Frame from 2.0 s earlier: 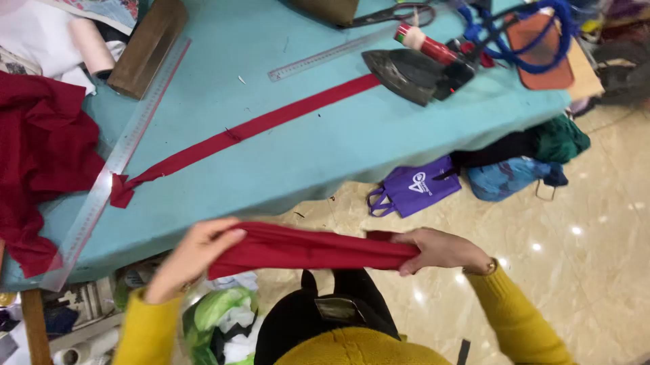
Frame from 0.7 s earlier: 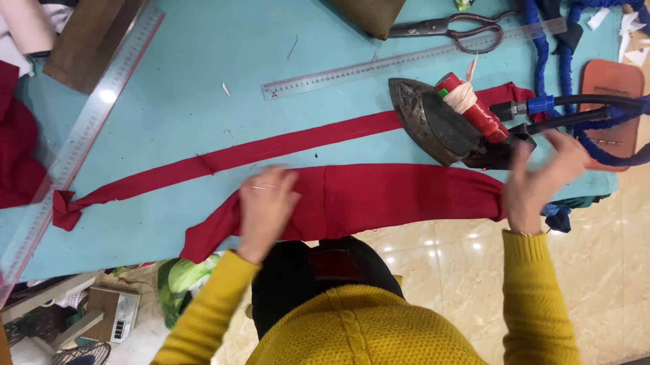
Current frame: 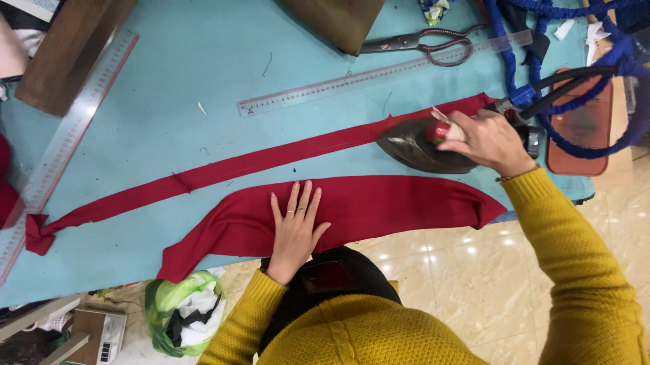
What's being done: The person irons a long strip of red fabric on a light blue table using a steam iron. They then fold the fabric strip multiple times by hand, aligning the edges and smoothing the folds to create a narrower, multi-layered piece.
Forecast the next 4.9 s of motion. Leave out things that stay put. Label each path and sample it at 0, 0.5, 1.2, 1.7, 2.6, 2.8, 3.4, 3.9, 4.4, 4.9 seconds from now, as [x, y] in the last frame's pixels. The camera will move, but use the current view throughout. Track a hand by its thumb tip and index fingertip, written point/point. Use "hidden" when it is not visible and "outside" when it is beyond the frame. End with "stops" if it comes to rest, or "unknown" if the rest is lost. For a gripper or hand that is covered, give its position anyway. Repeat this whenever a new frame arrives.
narrow red fabric strip: [289, 153] [289, 152] [325, 138] [338, 132] stops
steam iron with red handle: [442, 142] [467, 153] [467, 153] [467, 153] [388, 173] [338, 169] [317, 155] [311, 154] [302, 148] [298, 149]
left hand: [330, 222]/[321, 189] [324, 203]/[308, 170] [293, 188]/[268, 158] [281, 189]/[257, 161] [259, 180]/[250, 159] [259, 181]/[255, 160] [242, 171]/[251, 157] [235, 169]/[249, 154] [212, 167]/[216, 150] [178, 190]/[162, 188]
right hand: [439, 145]/[453, 124] [449, 106]/[451, 97] [499, 80]/[511, 79] [483, 106]/[495, 104] [386, 174]/[396, 146] [329, 176]/[340, 146] [305, 163]/[321, 139] [298, 162]/[314, 136] [284, 154]/[302, 129] [282, 159]/[297, 130]

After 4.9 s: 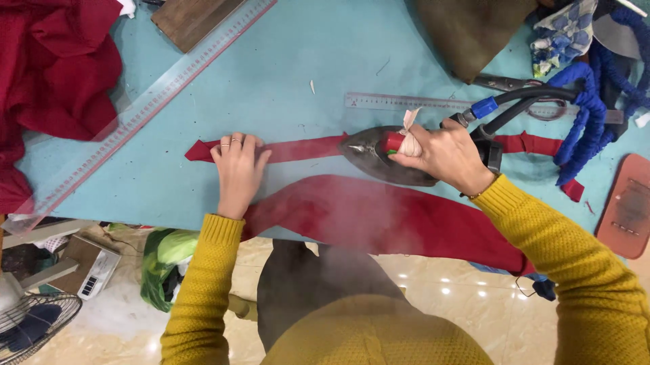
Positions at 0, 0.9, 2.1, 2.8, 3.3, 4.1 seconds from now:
narrow red fabric strip: [325, 147] [325, 147] [325, 147] [325, 147] [410, 141] [315, 138]
steam iron with red handle: [409, 153] [403, 154] [482, 241] [476, 231] [451, 205] [388, 152]
left hand: [268, 155]/[257, 148] [268, 153]/[262, 145] [347, 174]/[355, 149] [312, 149]/[303, 143] [268, 131]/[260, 118] [267, 137]/[260, 122]
right hand: [392, 158]/[415, 136] [383, 163]/[404, 138] [475, 257]/[500, 234] [470, 249]/[494, 223] [445, 217]/[463, 178] [369, 152]/[393, 136]

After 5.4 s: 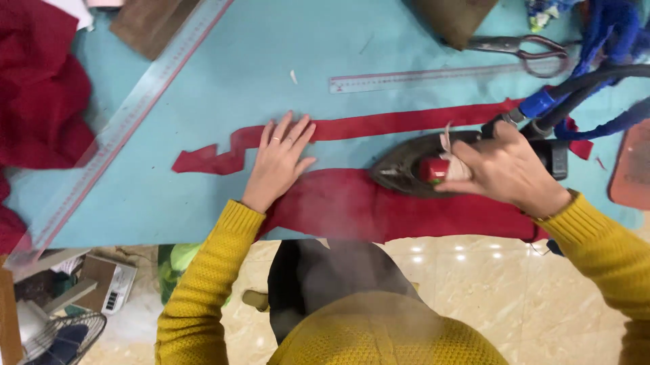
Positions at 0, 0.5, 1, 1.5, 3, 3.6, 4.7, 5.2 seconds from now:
wide red fabric strip: [378, 208] [378, 208] [378, 208] [378, 208] [384, 188] [376, 159] [420, 158] [421, 153]
narrow red fabric strip: [406, 121] [406, 121] [396, 117] [350, 98] [343, 75] [335, 73] stops
steam iron with red handle: [450, 165] outside outside outside outside stops
left hand: [314, 158]/[313, 126] [335, 131]/[334, 112] [306, 136]/[298, 136] [223, 78]/[227, 68] [292, 168]/[289, 161] [284, 147]/[282, 135] [297, 181]/[294, 186] [343, 183]/[342, 165]
right hand: [435, 190]/[465, 153] [587, 218]/[618, 193] outside outside [569, 174]/[570, 177] [519, 91]/[523, 91] [490, 150]/[516, 127] [420, 207]/[432, 185]

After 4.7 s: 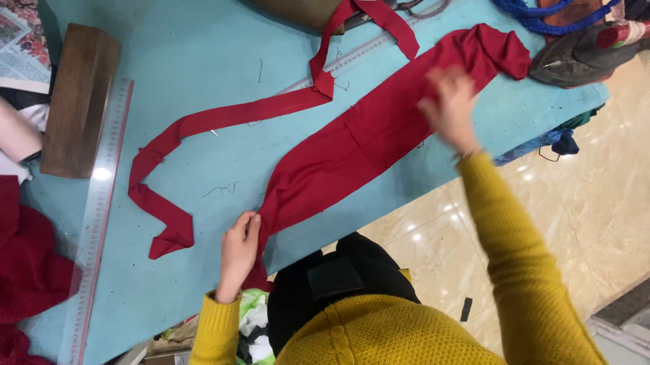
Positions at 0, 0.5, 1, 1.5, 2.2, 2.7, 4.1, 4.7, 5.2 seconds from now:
steam iron with red handle: [589, 53] [589, 53] [589, 53] [589, 53] [628, 48] [499, 169] [393, 139] [382, 125] [411, 167]
left hand: [257, 218]/[259, 223] [295, 201]/[286, 186] [376, 181]/[380, 149] [394, 194]/[398, 159] [394, 192]/[386, 153] [367, 167]/[363, 134] [344, 135]/[345, 111] [325, 118]/[331, 102] [343, 139]/[352, 114]
right hand: [421, 103]/[429, 73] [381, 185]/[382, 161] [389, 189]/[389, 169] [556, 106]/[590, 78] [608, 54]/[617, 59] [470, 187]/[475, 168] [381, 152]/[406, 148] [369, 130]/[391, 126] [402, 178]/[424, 173]

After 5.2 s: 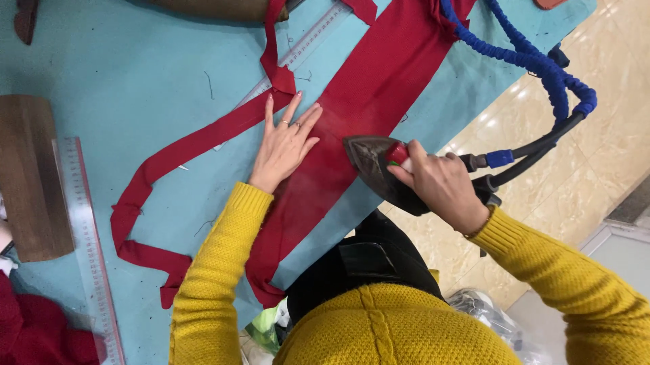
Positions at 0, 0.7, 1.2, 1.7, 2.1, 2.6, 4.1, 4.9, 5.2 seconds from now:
wide red fabric strip: [340, 132] [340, 132] [340, 132] [340, 132] [340, 132] [341, 135] [323, 163] [323, 153] [324, 154]
steam iron with red handle: [398, 172] [447, 193] [479, 145] outside outside outside stops
left hand: [319, 139]/[322, 109] [323, 152]/[317, 119] [376, 139]/[360, 102] [386, 136]/[372, 97] [347, 192]/[327, 169] [281, 269]/[273, 263] [226, 288]/[226, 289] [215, 266]/[214, 267] [211, 261]/[210, 264]
right hand: [391, 168]/[414, 157] [442, 194]/[455, 175] [486, 158]/[482, 117] outside outside [435, 65]/[436, 59] [428, 89]/[428, 87] [404, 70]/[406, 69] [401, 70]/[403, 68]

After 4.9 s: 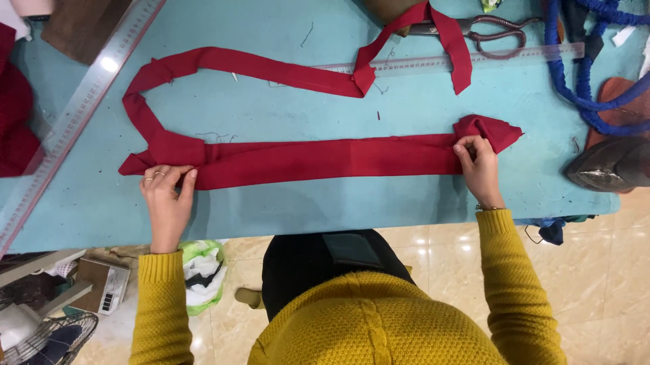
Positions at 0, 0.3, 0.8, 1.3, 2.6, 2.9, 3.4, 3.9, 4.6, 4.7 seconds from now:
left hand: [195, 171]/[193, 171] [195, 165]/[192, 167] [279, 172]/[269, 151] [364, 198]/[364, 160] [335, 194]/[331, 160] [344, 194]/[337, 158] [369, 193]/[371, 156] [186, 158]/[144, 151] [139, 134]/[136, 135] [131, 126]/[113, 123]
right hand: [457, 144]/[459, 144] [454, 142]/[457, 142] [451, 141]/[457, 129] [383, 183]/[382, 155] [334, 178]/[340, 138] [382, 165]/[399, 133] [445, 183]/[465, 158] [436, 147]/[442, 126] [386, 76]/[390, 73] [400, 65]/[403, 64]

